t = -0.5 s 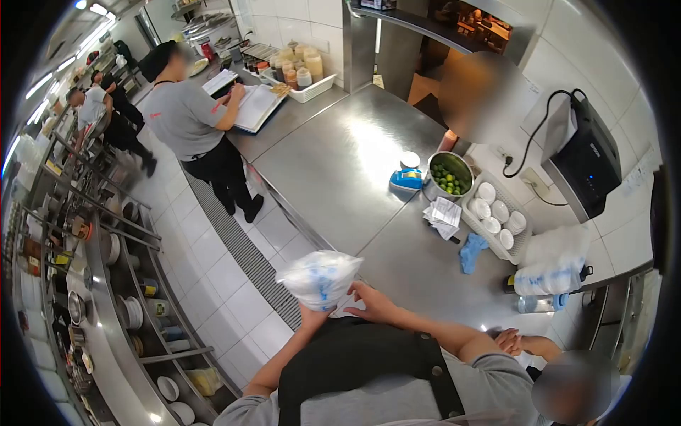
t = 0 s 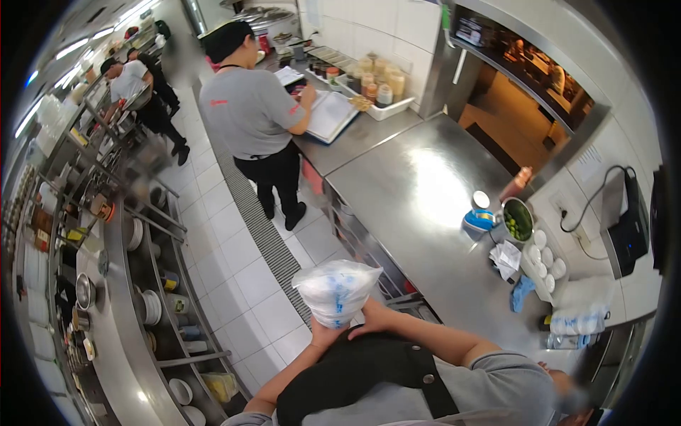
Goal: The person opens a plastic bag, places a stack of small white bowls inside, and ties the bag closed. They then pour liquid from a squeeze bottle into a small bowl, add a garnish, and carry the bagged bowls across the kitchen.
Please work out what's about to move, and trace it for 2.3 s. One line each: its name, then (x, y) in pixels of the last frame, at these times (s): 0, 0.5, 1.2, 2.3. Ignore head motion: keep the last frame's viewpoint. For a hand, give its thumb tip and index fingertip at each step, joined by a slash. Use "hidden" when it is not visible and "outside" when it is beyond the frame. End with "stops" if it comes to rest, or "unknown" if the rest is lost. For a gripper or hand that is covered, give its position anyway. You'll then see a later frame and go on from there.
white plastic bag of stacked bowls with blue print: (336, 292) (226, 263) (144, 177) (202, 51)
left hand: (351, 320)/(336, 299) (253, 274)/(236, 268) (168, 175)/(160, 180) (198, 107)/(197, 106)
right hand: (350, 334)/(347, 292) (361, 293)/(365, 288) (159, 162)/(160, 147) (194, 59)/(208, 52)

